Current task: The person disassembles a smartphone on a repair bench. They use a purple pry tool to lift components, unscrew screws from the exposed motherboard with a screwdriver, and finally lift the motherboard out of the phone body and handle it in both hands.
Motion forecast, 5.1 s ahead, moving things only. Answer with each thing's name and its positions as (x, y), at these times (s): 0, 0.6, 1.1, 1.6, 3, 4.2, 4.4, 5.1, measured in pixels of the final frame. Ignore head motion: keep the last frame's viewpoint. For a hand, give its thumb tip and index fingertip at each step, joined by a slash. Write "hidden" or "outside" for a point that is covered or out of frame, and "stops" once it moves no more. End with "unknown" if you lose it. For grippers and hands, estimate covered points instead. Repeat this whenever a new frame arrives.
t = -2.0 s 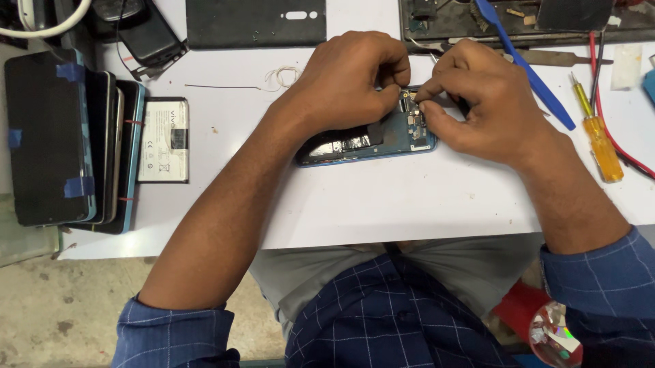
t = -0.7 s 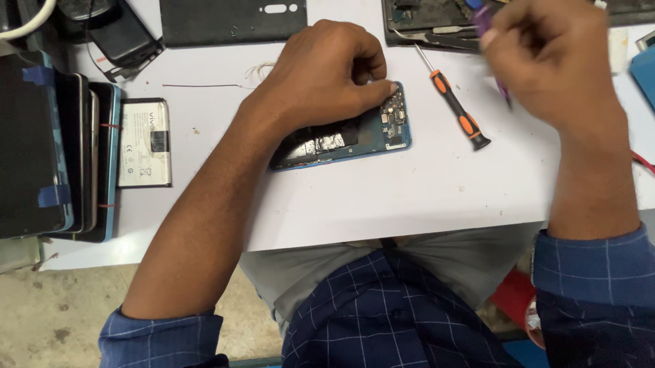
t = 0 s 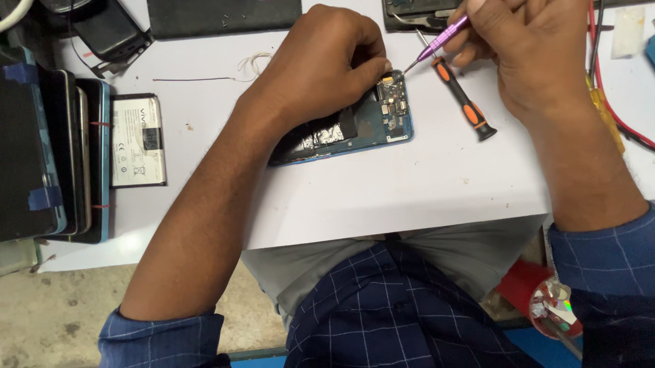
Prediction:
purple precision screwdriver: (446, 36) (438, 40) (436, 35) (458, 26) (500, 79) (490, 55) stops
left hand: (383, 65)/(373, 63) (380, 67)/(377, 65) (378, 84)/(377, 75) (362, 66)/(359, 64) (359, 78)/(357, 48) (362, 75)/(359, 67) stops
right hand: outside/(462, 9) outside/(446, 11) outside/(443, 6) outside (501, 11)/(500, 36) (408, 107)/(401, 92) (406, 107)/(402, 89) (408, 108)/(409, 89)

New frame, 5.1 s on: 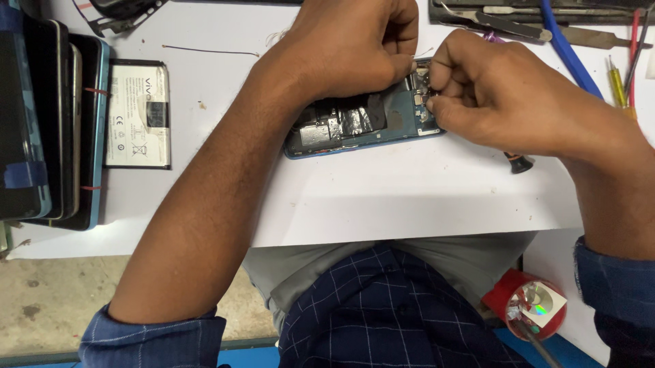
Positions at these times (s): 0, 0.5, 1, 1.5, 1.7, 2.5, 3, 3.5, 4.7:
opened blue smartphone: (363, 112) (371, 116) (375, 126) (376, 124) (379, 124) stops
orange and black screwdriver: (516, 159) (516, 159) (516, 159) (516, 159) (516, 159) (516, 159) (516, 159) (488, 113) (496, 152)
left hand: (393, 66)/(394, 60) (390, 71)/(389, 62) (399, 75)/(393, 63) (397, 73)/(395, 64) (405, 77)/(399, 66) (427, 75)/(405, 63) (431, 71)/(403, 66) (434, 74)/(404, 60) (398, 95)/(410, 52)
right hand: (440, 108)/(444, 88) (436, 102)/(427, 79) (452, 84)/(431, 80) (461, 93)/(448, 84) (533, 132)/(521, 120) (587, 244)/(585, 224) (553, 173)/(560, 162) (484, 134)/(512, 120) (497, 157)/(497, 132)

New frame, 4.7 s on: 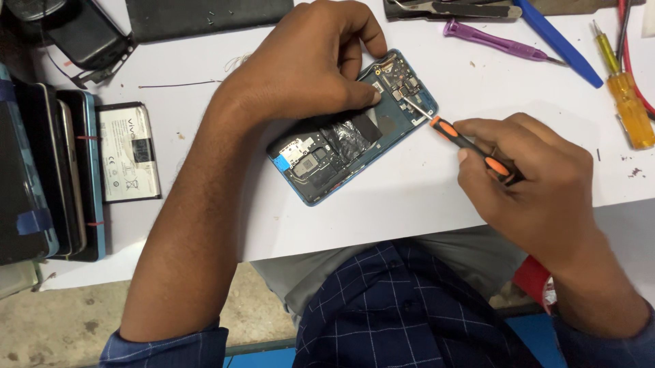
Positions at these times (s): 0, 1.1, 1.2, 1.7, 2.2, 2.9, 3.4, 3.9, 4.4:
opened blue smartphone: (353, 128) (352, 128) (353, 127) (352, 127) (351, 126) (352, 127) (352, 128) (352, 127) (351, 110)
orange and black screwdriver: (468, 145) (461, 141) (461, 137) (457, 138) (451, 141) (501, 83) (494, 78) (500, 74) (552, 78)
left hand: (365, 98)/(371, 55) (363, 97)/(371, 56) (363, 97)/(370, 56) (362, 97)/(370, 56) (362, 95)/(369, 57) (375, 56)/(364, 60) (375, 62)/(357, 63) (375, 53)/(357, 61) (364, 17)/(350, 37)
right hand: (470, 150)/(467, 125) (453, 141)/(459, 129) (455, 138)/(458, 126) (450, 144)/(458, 134) (445, 144)/(454, 135) (502, 100)/(513, 79) (499, 96)/(504, 85) (513, 87)/(513, 73) (538, 85)/(552, 76)

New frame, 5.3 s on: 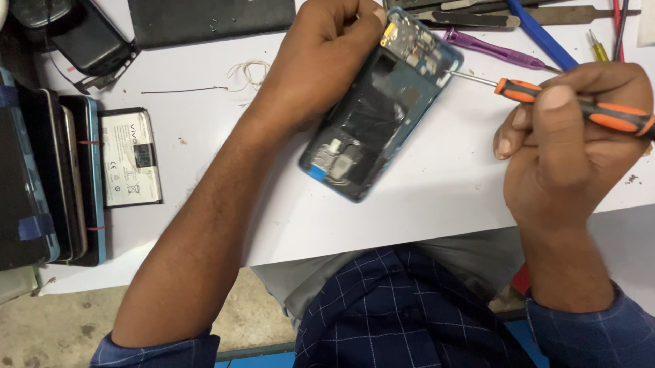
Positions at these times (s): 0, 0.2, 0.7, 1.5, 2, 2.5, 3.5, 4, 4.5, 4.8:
opened blue smartphone: (379, 104) (378, 99) (348, 87) (372, 63) (371, 67) (371, 70) (369, 72) (365, 82) (370, 71) (371, 73)
orange and black screwdriver: (561, 100) (558, 74) outside outside outside outside outside outside outside outside
left hand: (381, 16)/(376, 50) outside/(374, 19) outside (363, 33)/outside (363, 32)/outside (360, 32)/outside (359, 31)/outside (357, 36)/outside (360, 32)/outside (360, 32)/outside
right hand: (559, 92)/(559, 104) (572, 57)/(551, 70) outside outside outside outside outside outside outside outside

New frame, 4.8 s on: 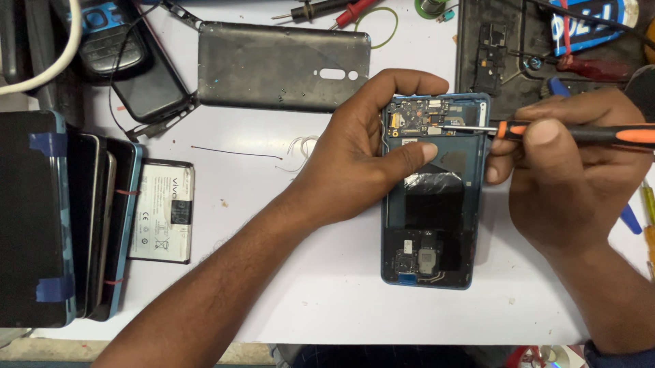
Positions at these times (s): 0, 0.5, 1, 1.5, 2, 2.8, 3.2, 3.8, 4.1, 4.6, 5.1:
opened blue smartphone: (433, 190) (430, 196) (425, 200) (422, 199) (420, 200) (421, 198) (419, 200) (423, 196) (415, 198) (417, 202) (415, 205)
orange and black screwdriver: (561, 132) (556, 126) (561, 129) (562, 136) (559, 139) (555, 140) (550, 149) (544, 184) (527, 201) (545, 204) (537, 204)
left hand: (430, 149)/(440, 91) (431, 154)/(444, 100) (425, 154)/(441, 102) (421, 149)/(433, 95) (416, 148)/(430, 93) (418, 142)/(427, 91) (417, 144)/(427, 93) (417, 139)/(422, 92) (413, 137)/(421, 93) (415, 141)/(425, 94) (406, 143)/(422, 97)
right hand: (543, 127)/(536, 122) (538, 122)/(522, 128) (547, 121)/(531, 130) (547, 127)/(534, 128) (540, 133)/(537, 123) (531, 133)/(532, 128) (527, 141)/(529, 140) (483, 159)/(515, 154) (471, 178)/(503, 160) (491, 184)/(523, 159) (487, 177)/(506, 166)

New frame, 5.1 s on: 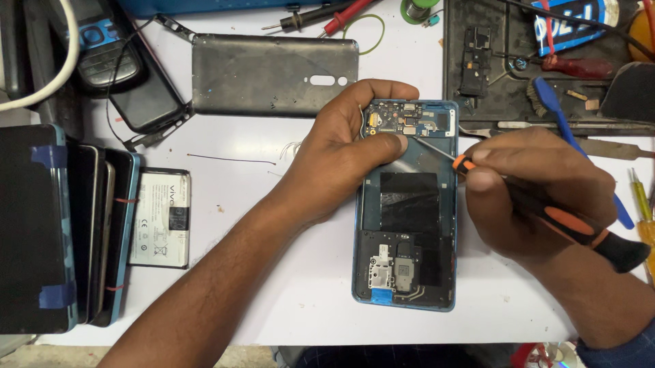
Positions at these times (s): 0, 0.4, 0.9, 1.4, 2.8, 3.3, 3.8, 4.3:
opened blue smartphone: (407, 204) (401, 200) (407, 199) (383, 215) (392, 209) (388, 212) (391, 215) (405, 152)
orange and black screwdriver: (525, 199) (504, 201) (548, 179) (525, 152) (569, 133) (566, 152) (587, 150) (560, 132)
left hand: (396, 144)/(411, 99) (394, 137)/(407, 96) (403, 146)/(410, 94) (417, 175)/(434, 139) (420, 178)/(442, 125) (419, 184)/(440, 136) (421, 191)/(437, 128) (381, 119)/(402, 77)
right hand: (475, 175)/(494, 163) (448, 178)/(457, 153) (499, 163)/(497, 124) (478, 146)/(477, 140) (520, 123)/(520, 111) (517, 139)/(514, 131) (529, 136)/(520, 114) (501, 118)/(522, 100)

